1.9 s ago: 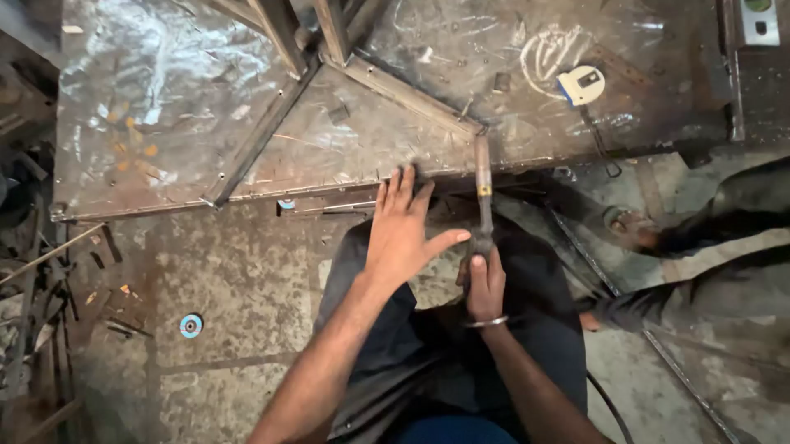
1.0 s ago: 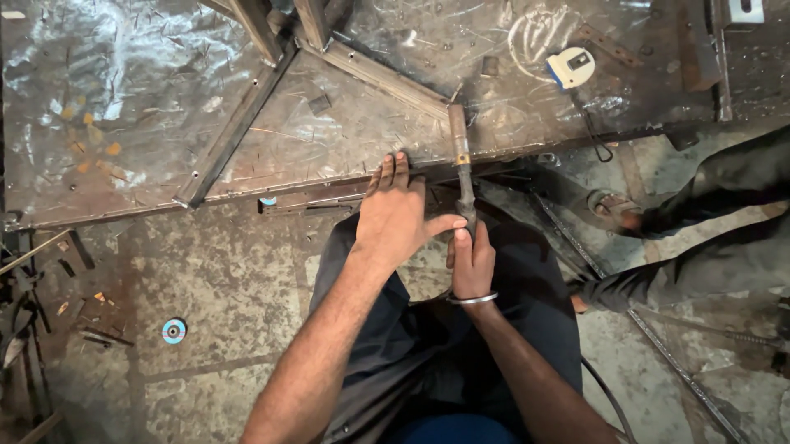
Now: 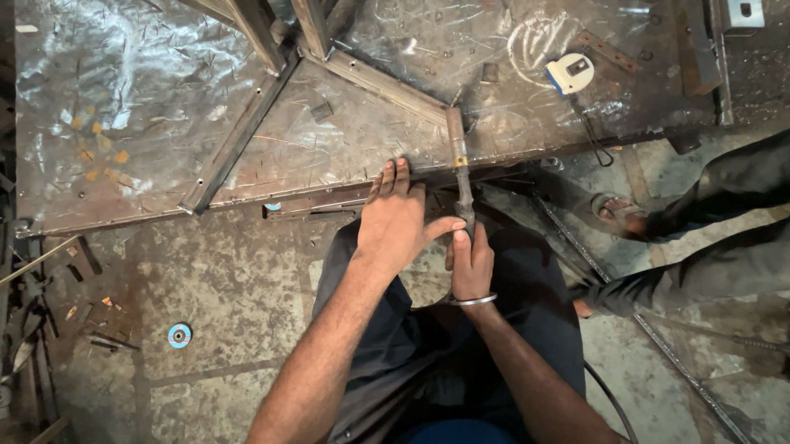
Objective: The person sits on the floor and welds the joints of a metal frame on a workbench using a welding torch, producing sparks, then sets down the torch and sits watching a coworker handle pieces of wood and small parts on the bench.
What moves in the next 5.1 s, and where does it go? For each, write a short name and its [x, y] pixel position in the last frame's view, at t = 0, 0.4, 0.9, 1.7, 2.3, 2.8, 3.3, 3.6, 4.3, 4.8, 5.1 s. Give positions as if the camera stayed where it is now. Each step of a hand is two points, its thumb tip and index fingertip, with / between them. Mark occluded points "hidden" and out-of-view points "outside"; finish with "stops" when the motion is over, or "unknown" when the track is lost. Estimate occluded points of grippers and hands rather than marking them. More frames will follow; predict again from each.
welding torch: [464, 197] [465, 196] [464, 196] [475, 200] [484, 202] [482, 205] [485, 202] [483, 204] [452, 185] [425, 210] [430, 211]
thin metal drill bit: [457, 96] [457, 96] [457, 96] [457, 96] [422, 104] [398, 110] [379, 173] [373, 162] [358, 164] [334, 166] [334, 164]
left hand: [459, 226]/[411, 185] [460, 226]/[413, 187] [459, 222]/[410, 191] [457, 222]/[417, 181] [476, 100]/[456, 84] [393, 91]/[376, 109] [343, 172]/[335, 170] [348, 192]/[384, 190] [345, 186]/[346, 194] [325, 179]/[323, 179] [325, 177]/[320, 179]
right hand: [459, 229]/[454, 229] [459, 230]/[455, 221] [459, 228]/[453, 213] [468, 230]/[461, 226] [479, 231]/[468, 233] [477, 234]/[466, 237] [478, 233]/[468, 234] [476, 233]/[464, 224] [453, 222]/[440, 216] [437, 240]/[429, 237] [448, 241]/[440, 248]

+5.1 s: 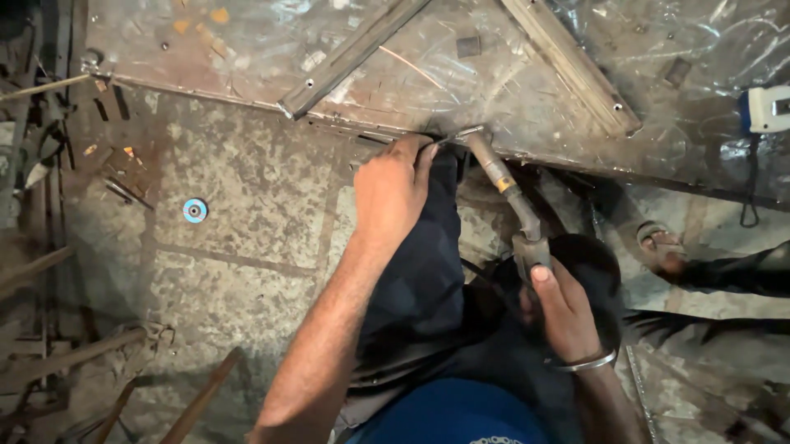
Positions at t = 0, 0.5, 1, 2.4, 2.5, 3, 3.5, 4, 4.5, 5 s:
welding torch: [528, 224] [522, 227] [558, 236] outside [745, 276] [672, 349] [628, 351] [688, 360] [733, 325] [743, 333]
grey abrasive cutting disc: hidden hidden hidden outside outside outside outside [630, 102] [377, 144] [394, 138]
left hand: [435, 147]/[425, 145] [435, 149]/[425, 146] [346, 234]/[334, 217] [508, 354]/[496, 342] [535, 345]/[523, 332] outside outside [631, 96]/[593, 90] [361, 143]/[354, 146] [383, 134]/[371, 129]
right hand: [540, 268]/[520, 268] [537, 267]/[513, 266] [567, 276]/[539, 270] outside/[735, 331] [761, 348]/[710, 318] [644, 370]/[604, 344] [604, 364]/[578, 340] [650, 367]/[620, 337] [687, 354]/[630, 322] [697, 361]/[633, 325]

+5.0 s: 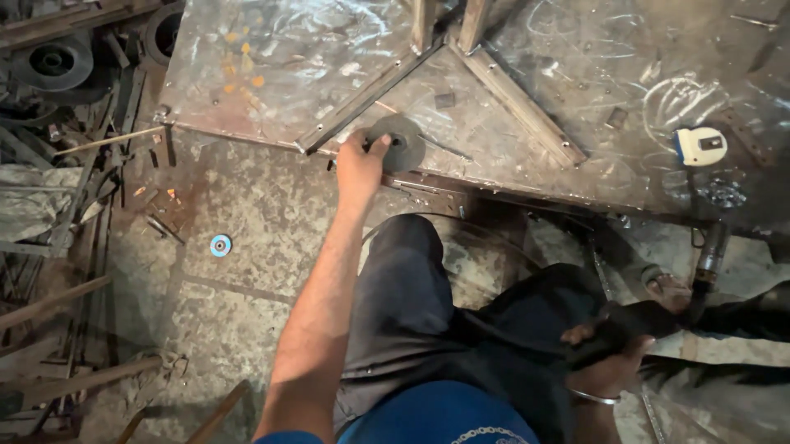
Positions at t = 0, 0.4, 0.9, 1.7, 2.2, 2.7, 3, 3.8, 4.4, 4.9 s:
welding torch: [691, 311] [679, 297] [545, 224] [511, 209] [507, 208] [505, 208] [515, 208] [506, 207] stops
left hand: [386, 137]/[377, 135] [389, 139]/[392, 132] [393, 147]/[394, 143] [389, 145]/[389, 138] [388, 146]/[387, 137] [388, 148]/[387, 142] [389, 146]/[389, 139] [394, 150]/[391, 144] [390, 147]/[388, 139] [391, 148]/[390, 135]
right hand: [657, 340]/[602, 314] [649, 331]/[597, 305] [558, 268]/[541, 277] [522, 249]/[509, 258] [518, 248]/[507, 259] [514, 249]/[505, 264] [525, 250]/[514, 264] [514, 248]/[503, 259] [522, 250]/[513, 262] [517, 252]/[506, 264]

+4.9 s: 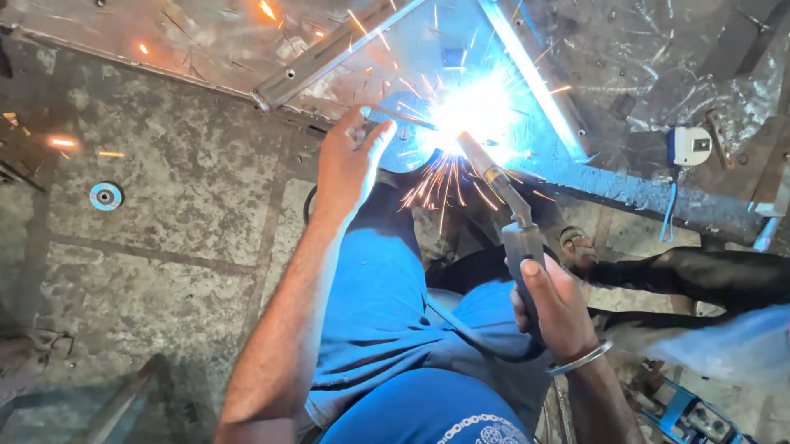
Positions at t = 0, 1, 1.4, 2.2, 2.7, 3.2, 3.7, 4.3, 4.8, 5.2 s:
welding torch: [518, 212] [528, 204] [539, 208] [521, 189] [561, 193] [558, 197] [558, 195] [549, 194] [549, 194] [539, 199]
thin metal drill bit: [445, 125] [445, 125] [445, 125] [445, 125] [445, 125] [445, 125] [454, 119] [459, 116] [465, 114] [467, 113]
grey abrasive cutting disc: [402, 131] [407, 135] [406, 134] [411, 144] [393, 104] [411, 93] [406, 97] [390, 89] stops
left hand: [391, 126]/[387, 107] [398, 123]/[392, 99] [397, 121]/[390, 97] [404, 131]/[403, 106] [386, 86]/[383, 54] [440, 129]/[436, 109] [435, 121]/[429, 112] [436, 121]/[445, 98] [433, 107]/[462, 81] [436, 112]/[460, 80]
right hand: [531, 262]/[509, 268] [538, 254]/[522, 273] [547, 256]/[528, 272] [529, 235]/[516, 252] [564, 234]/[542, 256] [562, 241]/[539, 257] [562, 241]/[538, 251] [555, 242]/[533, 252] [553, 239]/[531, 250] [543, 243]/[529, 261]

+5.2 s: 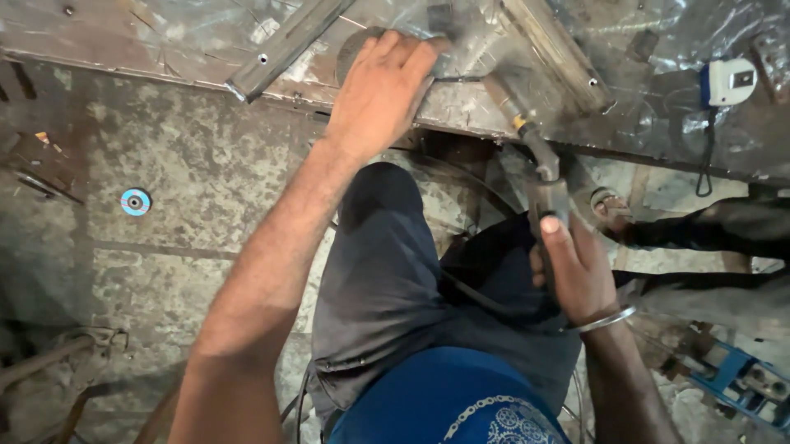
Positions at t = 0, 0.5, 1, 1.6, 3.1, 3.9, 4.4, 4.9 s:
welding torch: [547, 166] [529, 165] [517, 161] [518, 160] [523, 159] [521, 157] [539, 157] [539, 143]
left hand: [422, 82]/[444, 43] [504, 214]/[494, 187] [502, 214]/[512, 208] [503, 215]/[512, 207] [510, 212]/[522, 209] [506, 215]/[507, 195] [487, 186]/[474, 164] [423, 78]/[421, 66]
right hand: [553, 215]/[540, 236] [533, 220]/[526, 225] [529, 217]/[521, 216] [528, 216]/[518, 209] [533, 213]/[524, 201] [527, 208]/[517, 204] [543, 209]/[532, 225] [540, 195]/[535, 222]

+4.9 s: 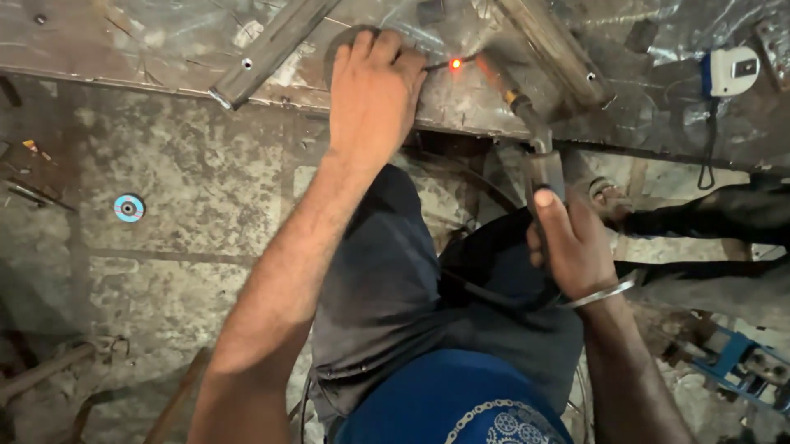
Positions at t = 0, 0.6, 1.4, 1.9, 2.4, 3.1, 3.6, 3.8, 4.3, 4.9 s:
welding torch: [542, 139] [557, 142] [554, 151] [545, 183] [538, 175] [536, 174] [537, 173] [536, 172] [540, 174] [566, 176]
thin metal drill bit: [452, 63] [452, 59] [454, 96] stops
left hand: [420, 74]/[418, 61] [419, 74]/[431, 46] [453, 139]/[425, 128] [457, 151]/[429, 167] [539, 285]/[523, 212] [540, 283]/[523, 210] [543, 285]/[523, 212] [542, 284]/[523, 209] [544, 285]/[528, 212] [454, 134]/[423, 138]
right hand: [545, 193]/[539, 220] [560, 195]/[545, 214] [557, 204]/[540, 219] [549, 235]/[535, 247] [553, 233]/[535, 229] [551, 226]/[531, 236] [549, 229]/[534, 230] [553, 229]/[536, 240] [555, 231]/[537, 236] [574, 228]/[551, 242]

